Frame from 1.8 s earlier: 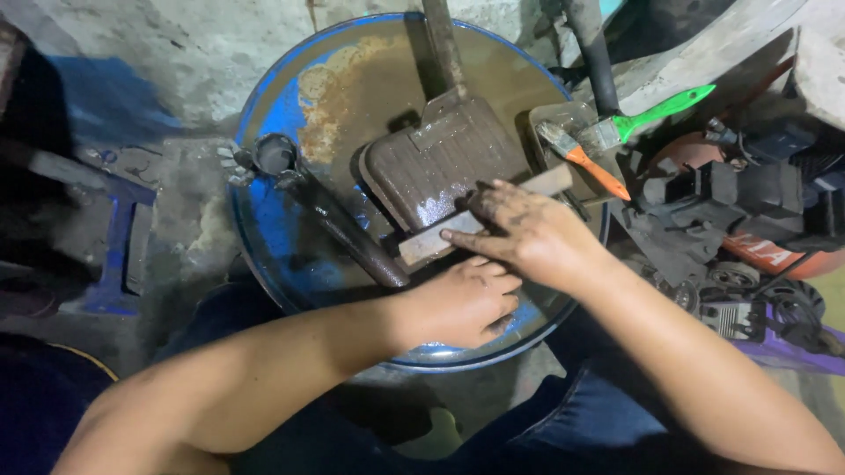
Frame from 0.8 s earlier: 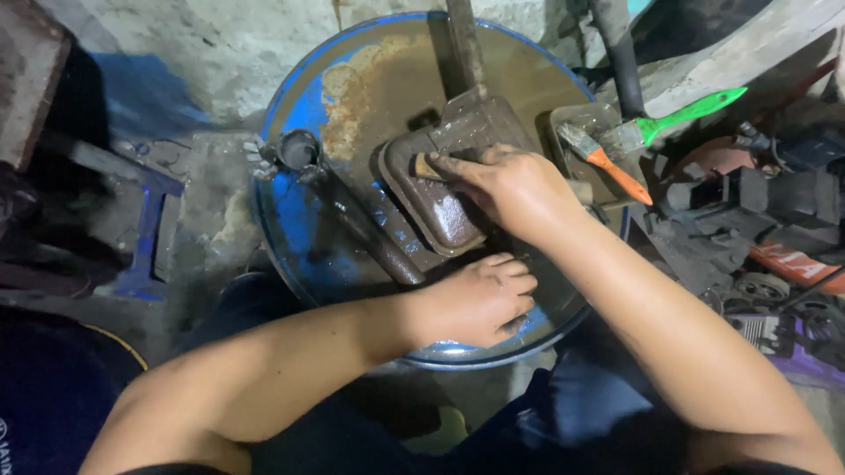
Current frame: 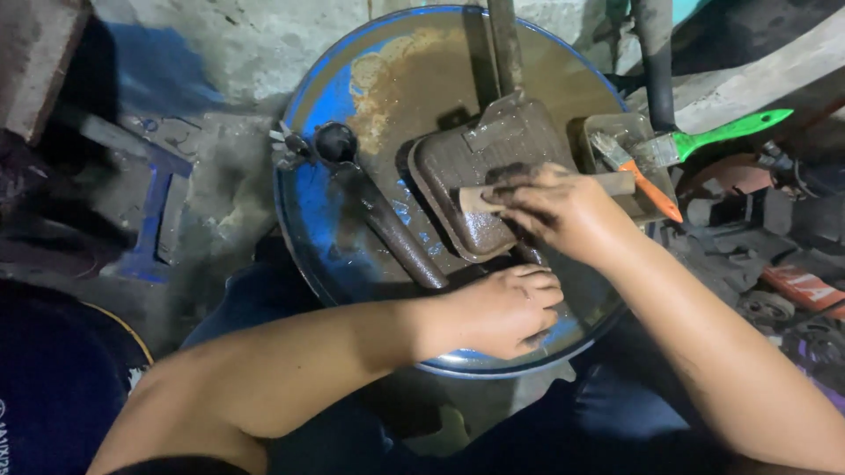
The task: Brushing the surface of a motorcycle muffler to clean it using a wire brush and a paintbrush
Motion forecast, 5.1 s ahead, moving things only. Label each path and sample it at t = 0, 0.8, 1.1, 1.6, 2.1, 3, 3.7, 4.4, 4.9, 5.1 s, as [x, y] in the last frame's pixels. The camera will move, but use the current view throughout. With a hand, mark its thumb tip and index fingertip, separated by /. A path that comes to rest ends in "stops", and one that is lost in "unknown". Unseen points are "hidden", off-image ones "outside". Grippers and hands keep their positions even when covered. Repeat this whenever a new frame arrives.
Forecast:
wooden-handled wire brush: [545, 191] [544, 211] [549, 208] [551, 217] [544, 221] [584, 216] [624, 195] [646, 204] stops
left hand: [537, 340]/[543, 318] [531, 330]/[529, 312] [534, 331]/[530, 313] [532, 333]/[531, 318] [535, 333]/[531, 317] [531, 339]/[530, 318] [533, 332]/[525, 310] [534, 319]/[528, 306] [534, 313]/[540, 300] [539, 311]/[541, 295]
right hand: [501, 214]/[501, 206] [500, 233]/[493, 227] [511, 233]/[494, 223] [519, 256]/[503, 249] [512, 251]/[502, 246] [559, 234]/[558, 225] [597, 192]/[603, 183] [661, 237]/[671, 208] [666, 226]/[661, 198] [664, 226]/[664, 215]

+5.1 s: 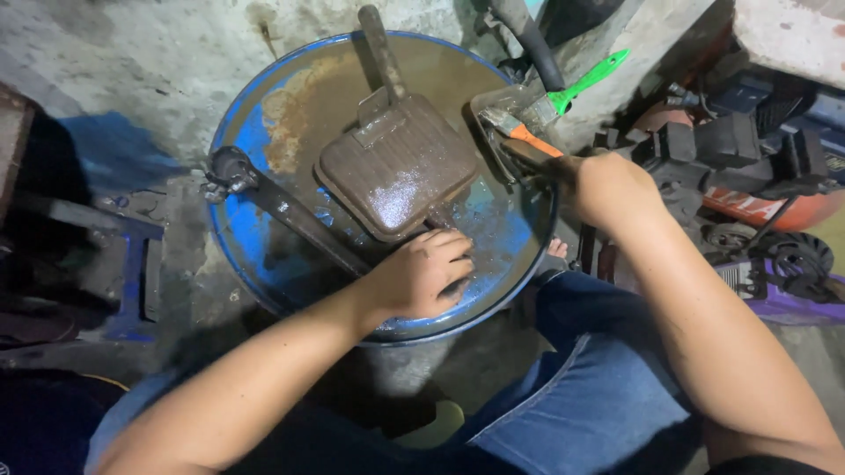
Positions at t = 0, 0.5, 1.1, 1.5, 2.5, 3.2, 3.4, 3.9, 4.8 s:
wooden-handled wire brush: [552, 165] [551, 156] [503, 202] [490, 201] [463, 236] [497, 200] [454, 239] [454, 243] [473, 207]
left hand: [468, 285]/[471, 271] [473, 292]/[475, 274] [463, 294]/[459, 278] [468, 304]/[468, 283] [470, 302]/[465, 292] stops
right hand: [573, 184]/[576, 176] [555, 186]/[565, 167] [542, 234]/[526, 199] [517, 236]/[507, 211] [490, 266]/[483, 247] [517, 233]/[513, 212] [481, 263]/[475, 246] [479, 262]/[477, 248] [493, 236]/[489, 216]

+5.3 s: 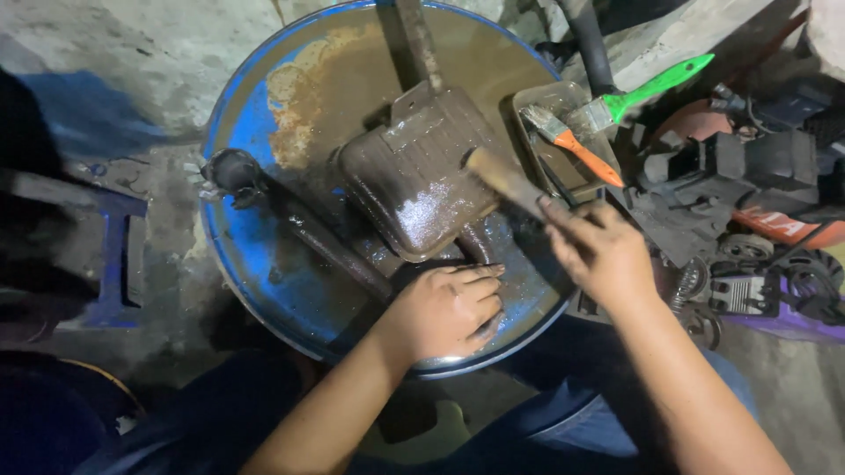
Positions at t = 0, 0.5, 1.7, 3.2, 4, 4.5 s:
wooden-handled wire brush: [528, 198] [544, 194] [597, 181] [587, 172] stops
orange-handled paintbrush: [570, 144] [570, 144] [570, 144] [570, 144] [590, 116] [613, 111]
right hand: [550, 236]/[546, 215] [559, 235]/[557, 208] [617, 202]/[624, 187] [671, 76]/[593, 93] [605, 130]/[618, 117] [627, 83]/[626, 97]

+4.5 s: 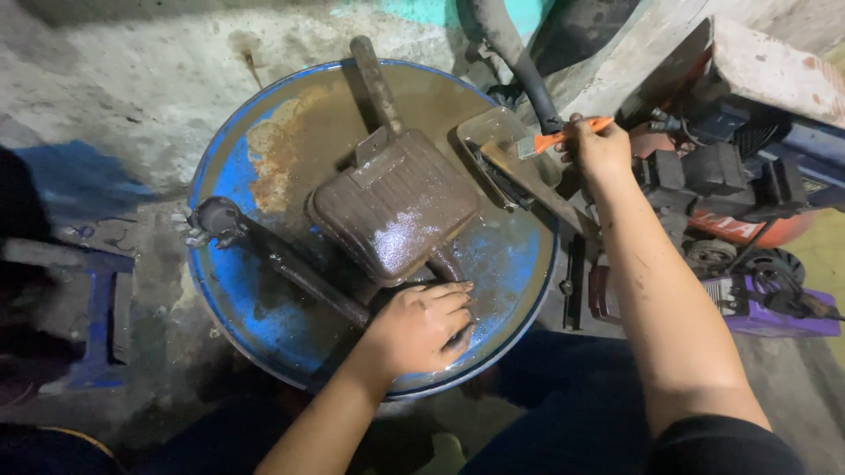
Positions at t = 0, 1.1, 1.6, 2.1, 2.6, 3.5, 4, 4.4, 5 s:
orange-handled paintbrush: [554, 139] [514, 132] [458, 186] [418, 247] [415, 260] [452, 228] [485, 214] [428, 274] [452, 254]
right hand: [567, 115]/[569, 127] [533, 139]/[535, 125] [493, 193]/[504, 173] [466, 254]/[465, 238] [462, 265]/[460, 257] [482, 212]/[481, 212] [506, 207]/[507, 205] [443, 275]/[446, 269] [467, 251]/[465, 248]

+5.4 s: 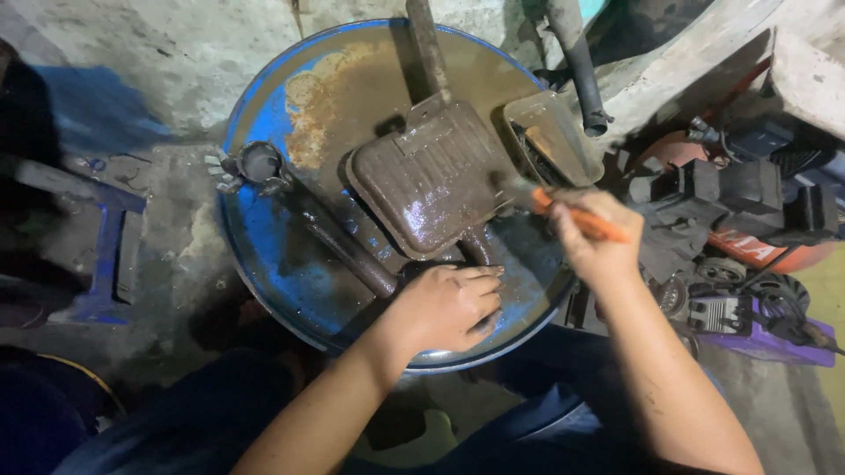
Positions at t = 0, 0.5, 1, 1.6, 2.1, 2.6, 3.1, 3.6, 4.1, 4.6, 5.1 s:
orange-handled paintbrush: [553, 206] [570, 201] [556, 211] [563, 199] [574, 194] [563, 202] [472, 253] [469, 250] [420, 238] [396, 207] [463, 238]
left hand: [499, 317]/[496, 302] [497, 316]/[495, 303] [495, 315]/[493, 303] [494, 315]/[490, 303] [492, 315]/[489, 305] [495, 315]/[491, 303] [495, 300]/[499, 297] [497, 305]/[499, 299] [493, 308]/[493, 302] [491, 309]/[482, 312] [497, 300]/[498, 293]
right hand: [555, 210]/[557, 204] [568, 203]/[568, 196] [550, 217]/[553, 212] [558, 202]/[558, 196] [566, 196]/[570, 190] [568, 201]/[561, 198] [477, 256]/[477, 243] [486, 253]/[489, 248] [417, 242]/[429, 239] [389, 215]/[424, 212] [481, 243]/[485, 229]

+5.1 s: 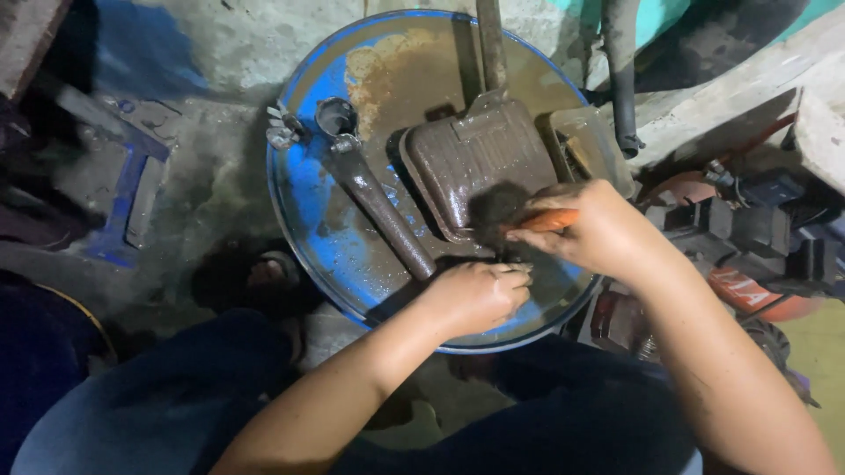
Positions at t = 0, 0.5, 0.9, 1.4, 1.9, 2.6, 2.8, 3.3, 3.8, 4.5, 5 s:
wooden-handled wire brush: [591, 172] [591, 172] [591, 172] [591, 172] [591, 172] [591, 172] [637, 189] [656, 176] [616, 188] [604, 179] [617, 185]
orange-handled paintbrush: [526, 223] [559, 213] [613, 180] [661, 138] [653, 142] [621, 165] stops
left hand: [518, 298]/[519, 293] [510, 302]/[517, 294] [515, 306]/[514, 297] [510, 306]/[513, 289] [515, 305]/[516, 293] [515, 301]/[517, 288] [515, 300]/[516, 289] [515, 300]/[515, 290] [515, 299]/[518, 277] [513, 302]/[507, 286] [510, 296]/[522, 272]
right hand: [520, 238]/[525, 226] [542, 224]/[543, 215] [585, 185]/[592, 174] [669, 125]/[651, 127] [643, 148]/[643, 140] [611, 183]/[626, 173] [616, 215]/[637, 193] [629, 222]/[628, 187] [573, 227]/[573, 186] [571, 216]/[571, 184] [595, 211]/[600, 179]

